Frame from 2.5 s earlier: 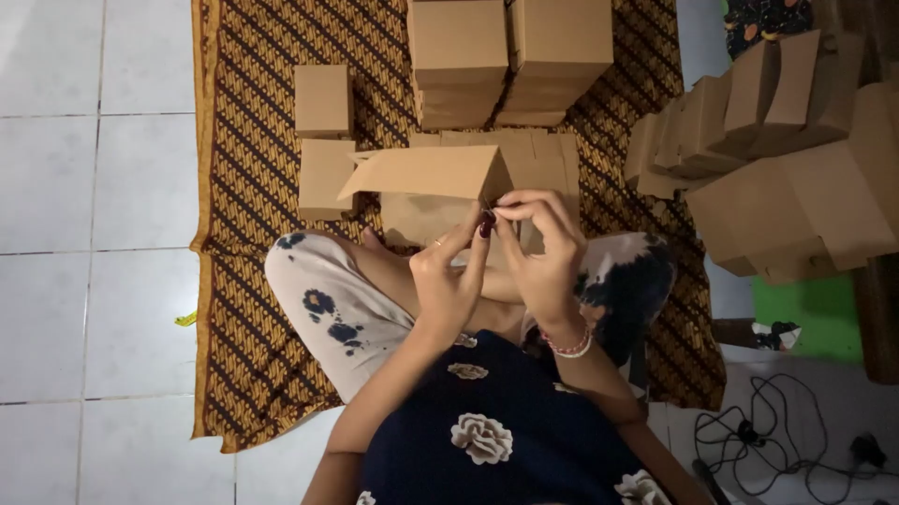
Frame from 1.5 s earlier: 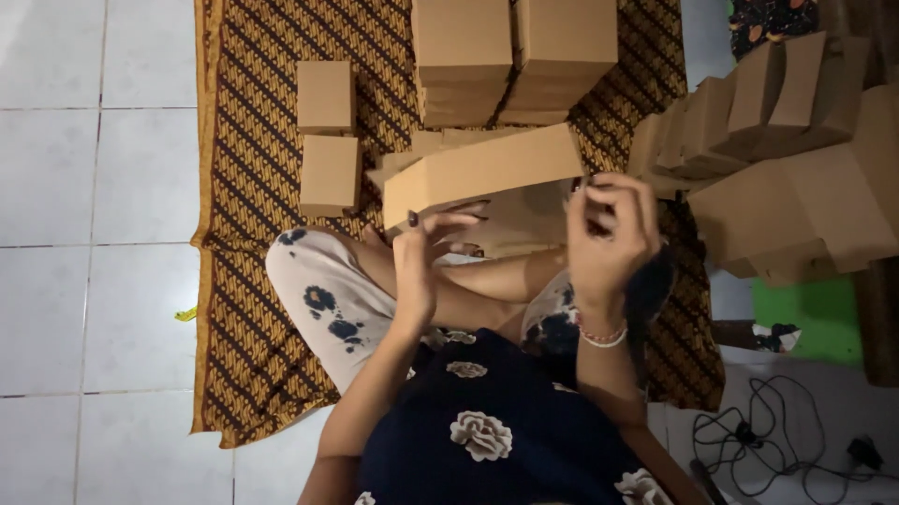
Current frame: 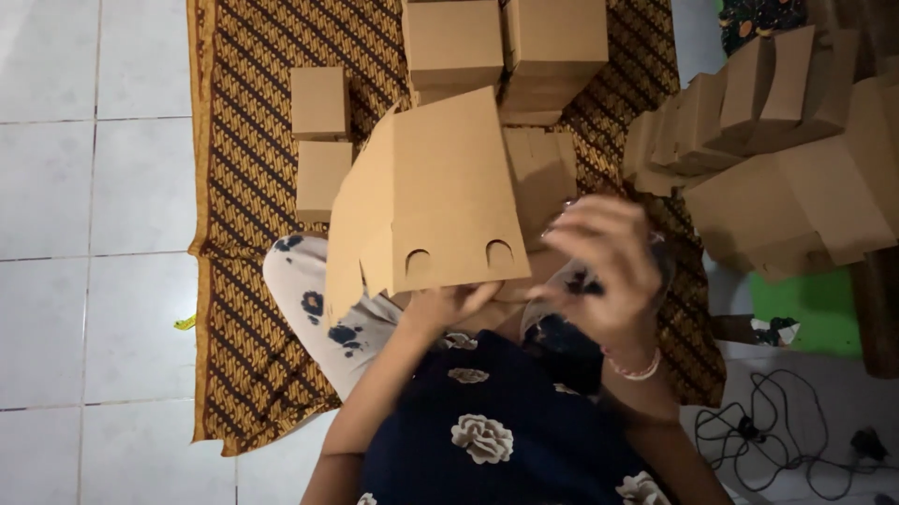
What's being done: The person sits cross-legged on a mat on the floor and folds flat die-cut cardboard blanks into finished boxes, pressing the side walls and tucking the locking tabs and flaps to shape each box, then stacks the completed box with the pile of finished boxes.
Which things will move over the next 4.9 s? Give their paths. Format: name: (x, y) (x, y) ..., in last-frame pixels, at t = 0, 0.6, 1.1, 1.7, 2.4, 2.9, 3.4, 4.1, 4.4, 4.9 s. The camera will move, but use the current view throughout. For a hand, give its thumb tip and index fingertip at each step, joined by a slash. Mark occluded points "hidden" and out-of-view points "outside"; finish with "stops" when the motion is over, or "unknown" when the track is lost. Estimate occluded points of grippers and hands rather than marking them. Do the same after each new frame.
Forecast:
partly folded brown cardboard box: (428, 203) (450, 200) (461, 225) (460, 225) (457, 222) (455, 221) (454, 218) (466, 230) (474, 234) (495, 239)
left hand: (492, 276)/(480, 258) (499, 272)/(480, 261) (507, 235)/(498, 229) (508, 220)/(508, 240) (492, 224)/(488, 206) (498, 233)/(491, 199) (491, 227)/(496, 212) (496, 230)/(514, 219) (513, 241)/(523, 237) (442, 209)/(497, 215)
right hand: (524, 278)/(545, 231) (513, 236)/(511, 242) (543, 195)/(538, 203) (529, 220)/(528, 223) (518, 228)/(520, 232) (529, 211)/(523, 209) (538, 219)/(538, 221) (508, 238)/(511, 217) (508, 232)/(508, 226) (530, 211)/(530, 217)

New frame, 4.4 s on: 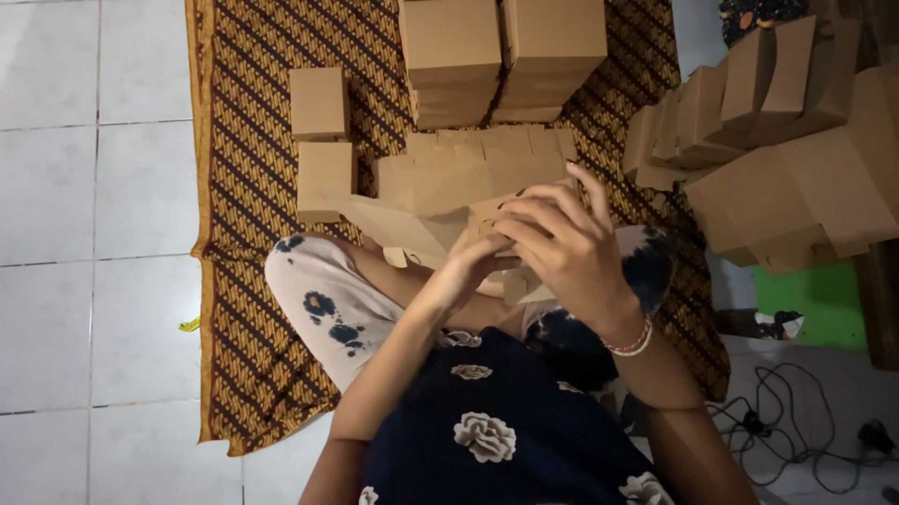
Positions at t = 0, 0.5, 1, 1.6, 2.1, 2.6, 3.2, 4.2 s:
partly folded brown cardboard box: (471, 231) (492, 235) (505, 232) (505, 194) (474, 218) (469, 219) (469, 219) (463, 215)
left hand: (510, 237)/(520, 233) (438, 207)/(494, 212) (432, 200)/(475, 210) (472, 222)/(473, 201) (486, 221)/(494, 218) (491, 222)/(495, 224) (472, 238)/(475, 222) (485, 222)/(475, 214)
right hand: (505, 228)/(504, 223) (527, 207)/(526, 213) (531, 208)/(534, 212) (535, 180)/(537, 187) (516, 195)/(517, 196) (510, 197)/(511, 200) (503, 204)/(504, 205) (487, 214)/(497, 216)

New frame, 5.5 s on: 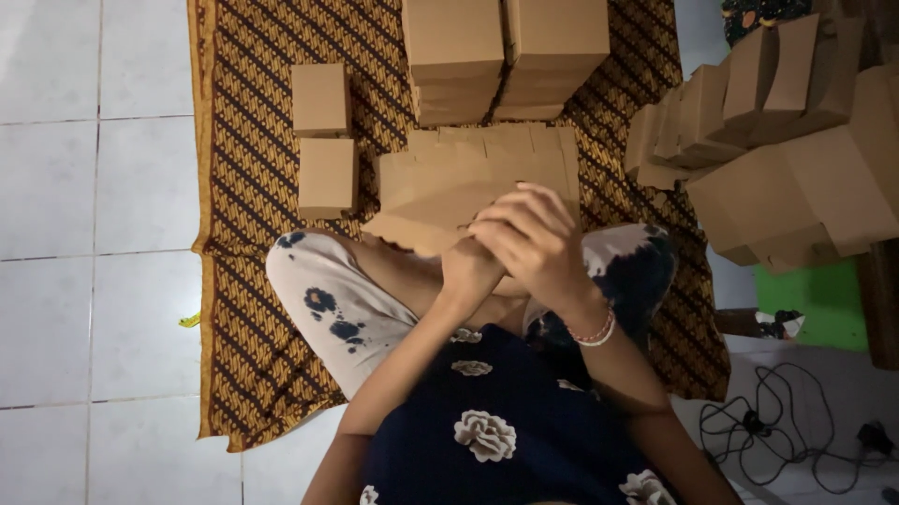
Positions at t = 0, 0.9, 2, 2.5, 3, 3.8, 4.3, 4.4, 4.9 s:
partly folded brown cardboard box: (461, 224) (479, 233) (485, 212) (473, 209) (470, 206) (462, 204) (463, 206) (460, 206) (449, 202)
left hand: (501, 248)/(488, 246) (452, 211)/(463, 236) (473, 226)/(472, 204) (484, 225)/(485, 201) (487, 226)/(488, 198) (487, 219)/(480, 192) (493, 221)/(487, 196) (490, 222)/(482, 193) (490, 223)/(481, 188)
right hand: (474, 224)/(478, 228) (498, 214)/(501, 221) (531, 195)/(530, 196) (519, 198)/(527, 201) (517, 198)/(521, 200) (511, 201)/(509, 198) (509, 200)/(510, 204) (506, 201)/(504, 202) (498, 210)/(504, 182)

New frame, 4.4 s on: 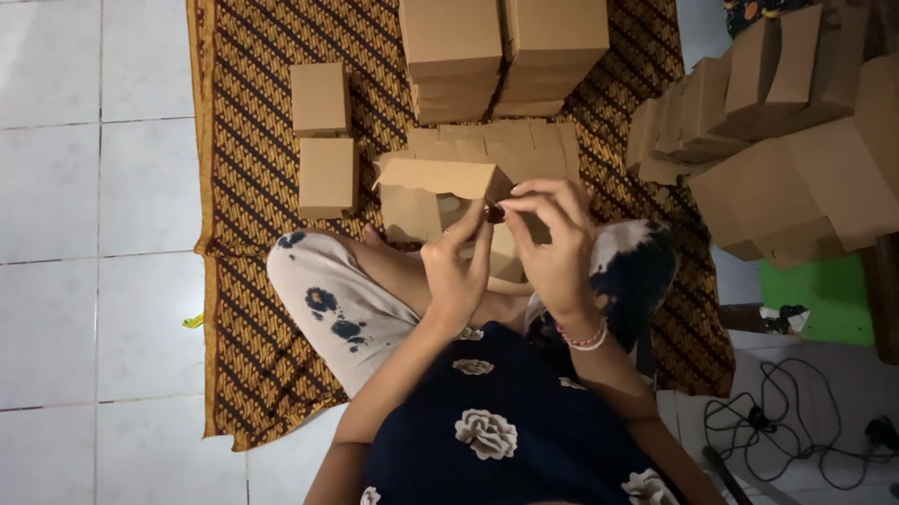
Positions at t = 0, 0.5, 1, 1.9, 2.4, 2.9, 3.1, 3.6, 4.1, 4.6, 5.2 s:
partly folded brown cardboard box: (458, 205) (447, 201) (471, 204) (498, 214) (439, 181) (435, 187) (437, 191) (446, 219) (453, 216) stops
left hand: (488, 221)/(479, 192) (488, 222)/(479, 187) (485, 215)/(495, 192) (415, 192)/(434, 190) (472, 227)/(466, 237) (483, 249)/(472, 258) (492, 246)/(476, 253) (496, 225)/(498, 229) (489, 215)/(501, 205) stops
right hand: (504, 199)/(502, 201) (496, 209)/(502, 181) (522, 208)/(537, 142) (571, 197)/(573, 141) (537, 202)/(525, 148) (471, 233)/(469, 221) (478, 228)/(480, 222) (487, 193)/(492, 194) (503, 195)/(510, 194) (504, 201)/(509, 200) (502, 204)/(507, 203)

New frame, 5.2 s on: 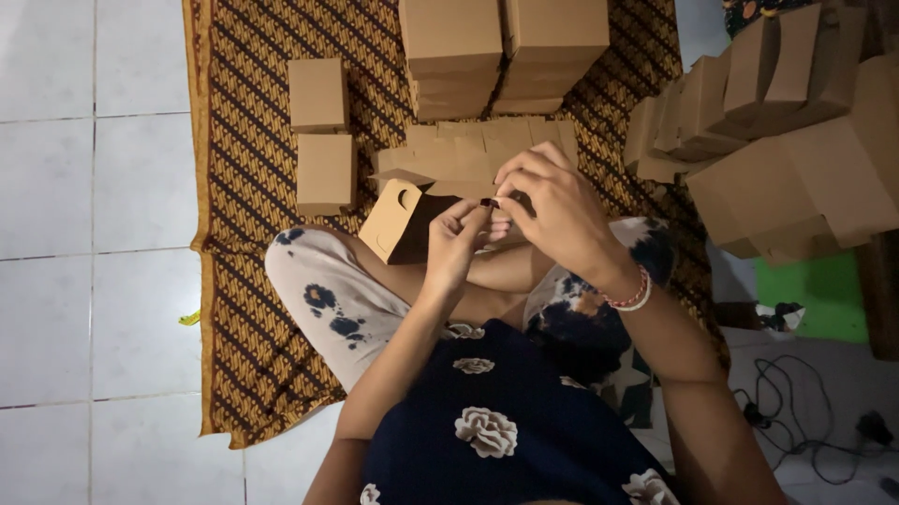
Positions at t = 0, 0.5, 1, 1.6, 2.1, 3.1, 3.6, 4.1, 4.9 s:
partly folded brown cardboard box: (449, 208) (449, 205) (451, 208) (451, 208) (451, 206) (473, 203) (469, 209) (445, 203) (454, 202)
left hand: (487, 209)/(497, 207) (486, 209)/(495, 207) (494, 212)/(495, 206) (492, 212)/(493, 210) (488, 211)/(493, 213) (414, 200)/(449, 203) (407, 200)/(434, 205) (418, 197)/(442, 208) (425, 198)/(450, 202)
right hand: (503, 202)/(508, 200) (504, 200)/(508, 198) (509, 186)/(515, 188) (513, 180)/(513, 184) (513, 204)/(517, 198) (529, 178)/(535, 191) (543, 185)/(549, 200) (496, 218)/(503, 182) (518, 183)/(497, 171)

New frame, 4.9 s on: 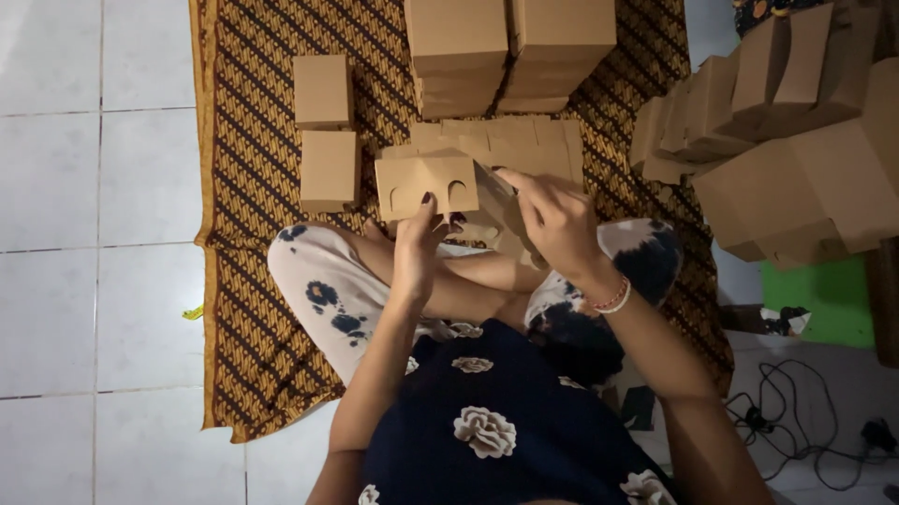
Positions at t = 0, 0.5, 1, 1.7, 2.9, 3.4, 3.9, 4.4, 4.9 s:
left hand: (428, 196)/(453, 201) (445, 192)/(457, 189) (454, 193)/(453, 191) (494, 232)/(468, 197) (471, 218)/(454, 189) (474, 212)/(465, 194) (476, 206)/(478, 215) (475, 207)/(480, 207) (455, 202)/(450, 214)
right hand: (522, 183)/(501, 170) (507, 191)/(483, 192) (490, 201)/(498, 196) (489, 187)/(488, 190) (495, 183)/(496, 185) (496, 184)/(496, 187) (493, 187)/(495, 188) (495, 186)/(498, 189) (487, 202)/(487, 198)

